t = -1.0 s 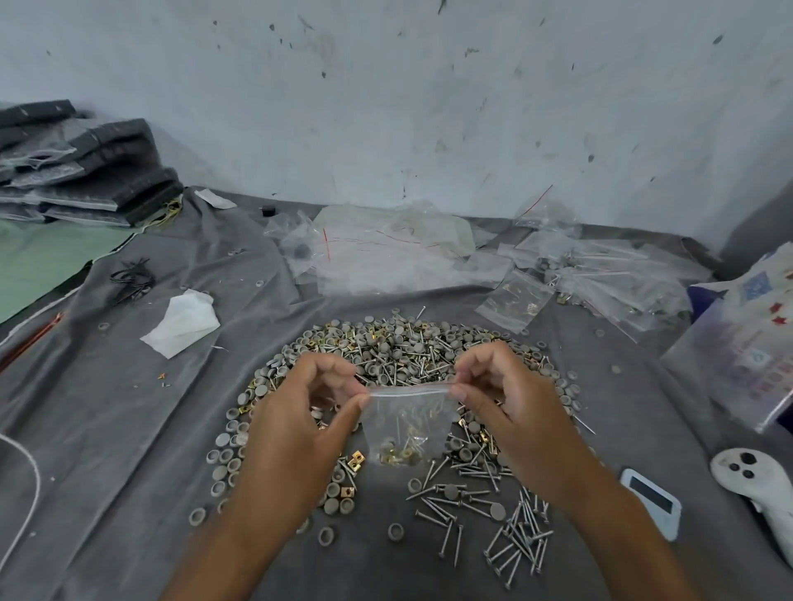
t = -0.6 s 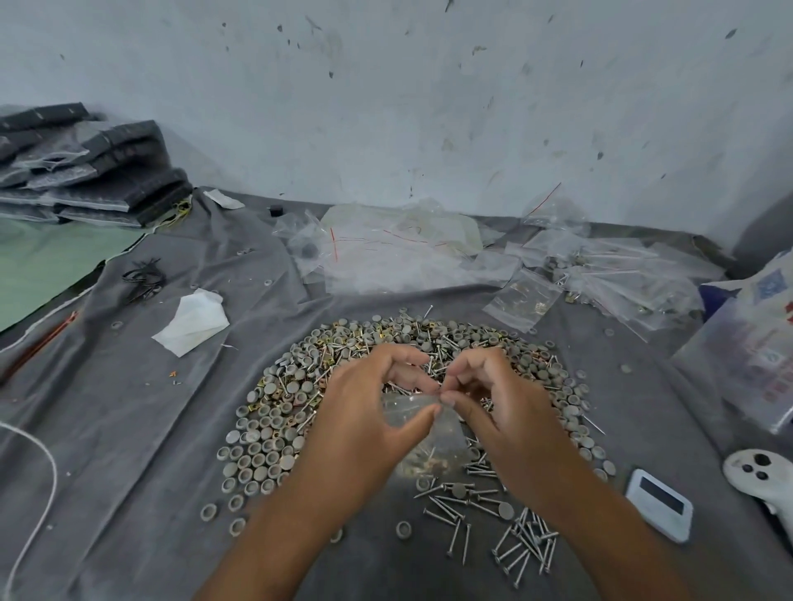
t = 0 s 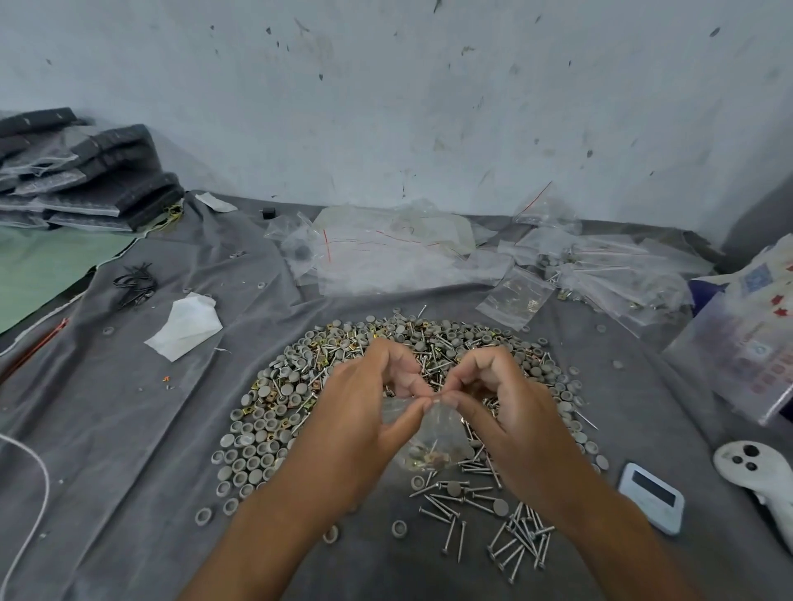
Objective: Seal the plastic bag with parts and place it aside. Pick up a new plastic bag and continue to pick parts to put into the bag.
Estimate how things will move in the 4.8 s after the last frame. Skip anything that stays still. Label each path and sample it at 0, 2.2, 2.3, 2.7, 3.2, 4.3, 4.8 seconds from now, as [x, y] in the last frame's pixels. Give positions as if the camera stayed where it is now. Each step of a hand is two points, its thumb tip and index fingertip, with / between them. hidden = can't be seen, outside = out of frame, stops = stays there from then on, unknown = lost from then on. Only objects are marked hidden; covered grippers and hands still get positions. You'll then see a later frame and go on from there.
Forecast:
clear zip bag with parts: [430, 439] [611, 233] stops
clear zip bag: hidden [403, 272] [403, 272] hidden hidden [404, 477] [421, 480]

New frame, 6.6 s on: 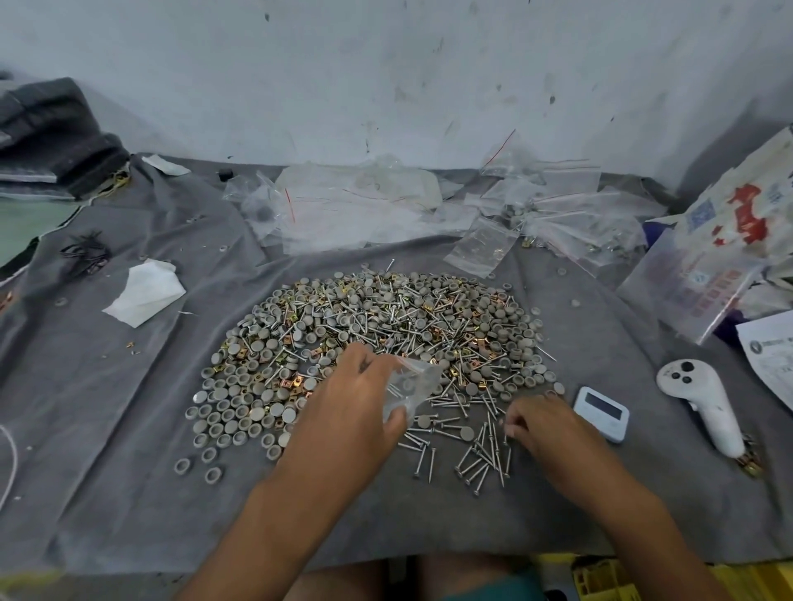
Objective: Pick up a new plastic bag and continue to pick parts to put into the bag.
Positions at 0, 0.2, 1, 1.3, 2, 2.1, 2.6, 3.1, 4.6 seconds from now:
silver screw: hidden hidden hidden hidden hidden [507, 436] [504, 399] [411, 383] hidden
left hand: [407, 403]/[403, 363] [390, 395]/[406, 357] [419, 400]/[403, 362] [419, 397]/[415, 357] [417, 398]/[411, 349] [417, 397]/[409, 348] [423, 398]/[413, 347] [420, 403]/[416, 357] [418, 403]/[406, 349]
right hand: [501, 422]/[505, 428] [503, 438]/[503, 437] [413, 366]/[409, 356] [406, 381]/[409, 367] [502, 459]/[496, 445] [507, 452]/[499, 437] [498, 402]/[497, 383] [410, 391]/[400, 376] [472, 463]/[469, 464]

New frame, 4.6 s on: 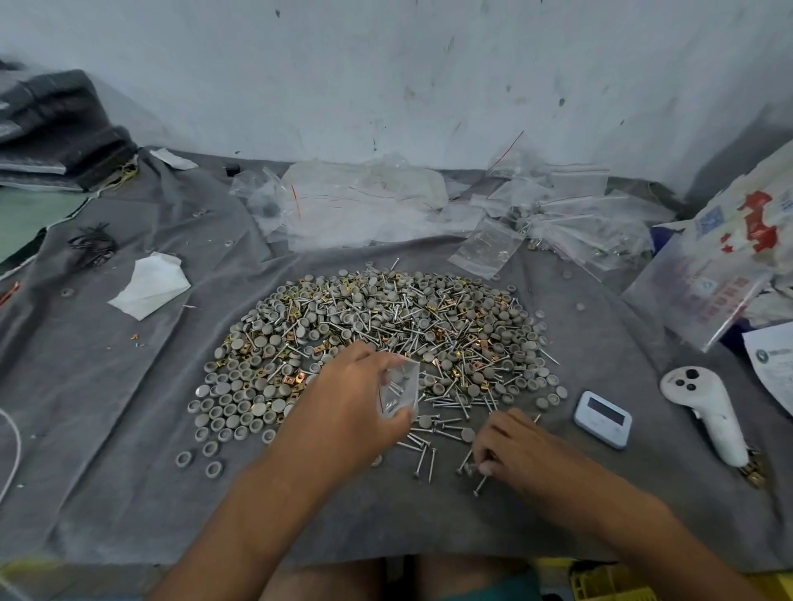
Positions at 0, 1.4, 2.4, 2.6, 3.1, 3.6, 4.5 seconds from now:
clear zip bag: [399, 389] [385, 385] [381, 385] [374, 393] stops
grey plastic cap: hidden hidden [394, 345] [372, 375] hidden hidden hidden
left hand: [420, 403]/[410, 349] [403, 398]/[394, 347] [399, 395]/[391, 353] [393, 399]/[392, 357] [395, 397]/[385, 345] [398, 396]/[385, 343] [398, 393]/[389, 357]
right hand: [473, 464]/[470, 465] [443, 361]/[446, 344] [397, 343]/[389, 341] [379, 395]/[380, 375] [438, 383]/[434, 361] [440, 387]/[431, 380] [385, 379]/[380, 364]

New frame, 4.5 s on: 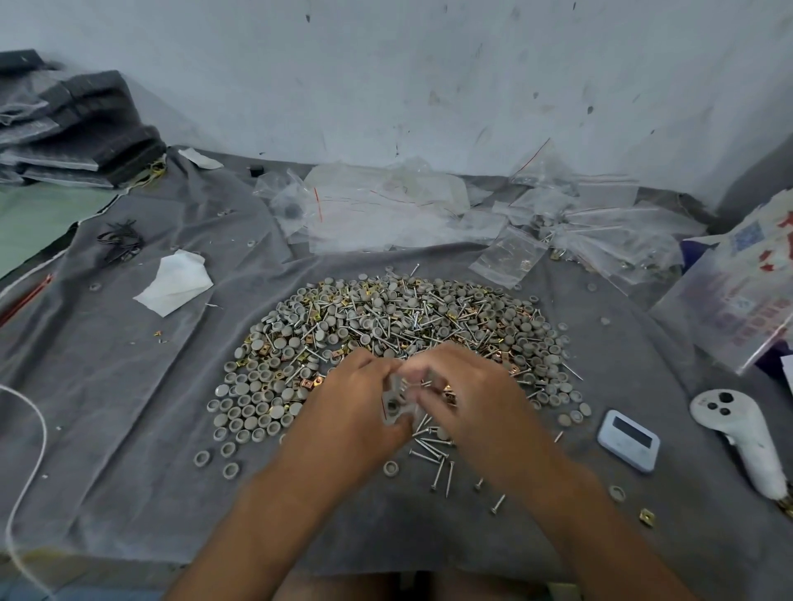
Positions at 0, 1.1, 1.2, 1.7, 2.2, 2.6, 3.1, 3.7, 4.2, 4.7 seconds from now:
left hand: [420, 406]/[412, 368] [409, 405]/[401, 369] [400, 405]/[398, 380] [402, 412]/[389, 356] [409, 412]/[400, 353] [406, 408]/[395, 350] [412, 403]/[401, 348] [406, 410]/[400, 350] [403, 409]/[394, 350] [407, 409]/[401, 365]
right hand: [408, 391]/[404, 376] [393, 382]/[386, 370] [384, 403]/[386, 380] [499, 366]/[493, 359] [468, 379]/[460, 356] [471, 374]/[472, 370] [448, 365]/[433, 353] [473, 354]/[471, 339] [470, 369]/[473, 364] [396, 390]/[397, 381]

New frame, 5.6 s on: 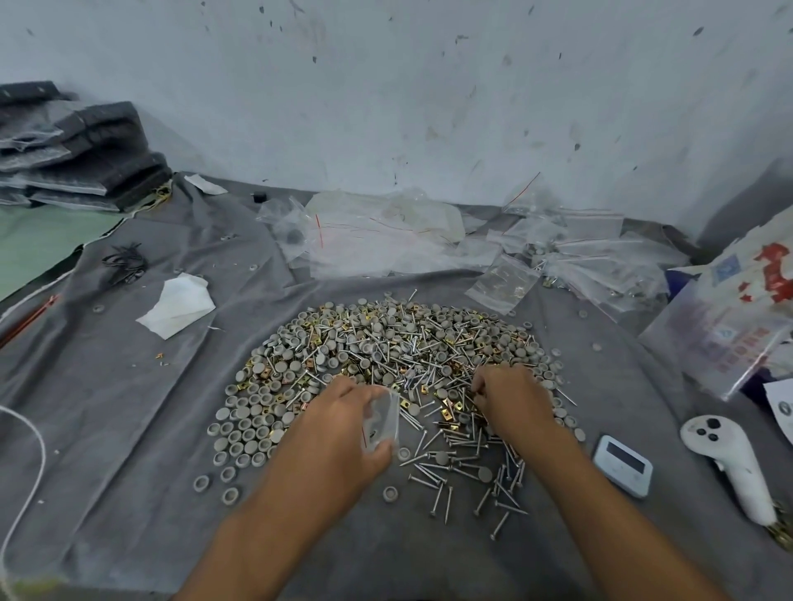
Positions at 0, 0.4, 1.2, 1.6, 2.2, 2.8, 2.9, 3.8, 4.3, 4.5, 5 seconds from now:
left hand: [400, 431]/[390, 376] [400, 429]/[389, 371] [404, 429]/[394, 373] [400, 431]/[393, 405] [396, 433]/[385, 378] [400, 431]/[391, 375] stops
right hand: [476, 391]/[473, 386] [484, 382]/[478, 377] [454, 365]/[454, 371] [378, 407]/[373, 392] [487, 390]/[477, 383] [455, 405]/[450, 388] [454, 409]/[452, 388] [441, 394]/[442, 392] [445, 395]/[447, 389] [447, 393]/[442, 387] [453, 393]/[449, 391]

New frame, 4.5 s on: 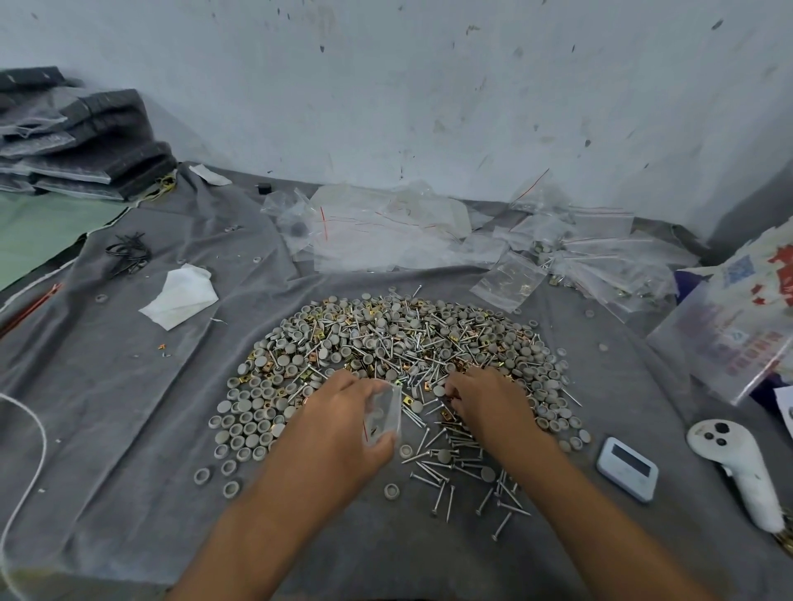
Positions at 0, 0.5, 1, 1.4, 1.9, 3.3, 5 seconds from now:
clear zip bag: [383, 415] [380, 416] [379, 419] [374, 421] [384, 408] [423, 416] hidden
left hand: [402, 423]/[393, 368] [399, 426]/[390, 368] [399, 427]/[394, 397] [396, 426]/[391, 390] [412, 443]/[400, 388] [437, 392]/[417, 371] unknown
right hand: [451, 391]/[446, 384] [457, 391]/[453, 388] [384, 410]/[385, 399] [375, 417]/[381, 406] [410, 373]/[412, 382] [437, 386]/[450, 377] unknown

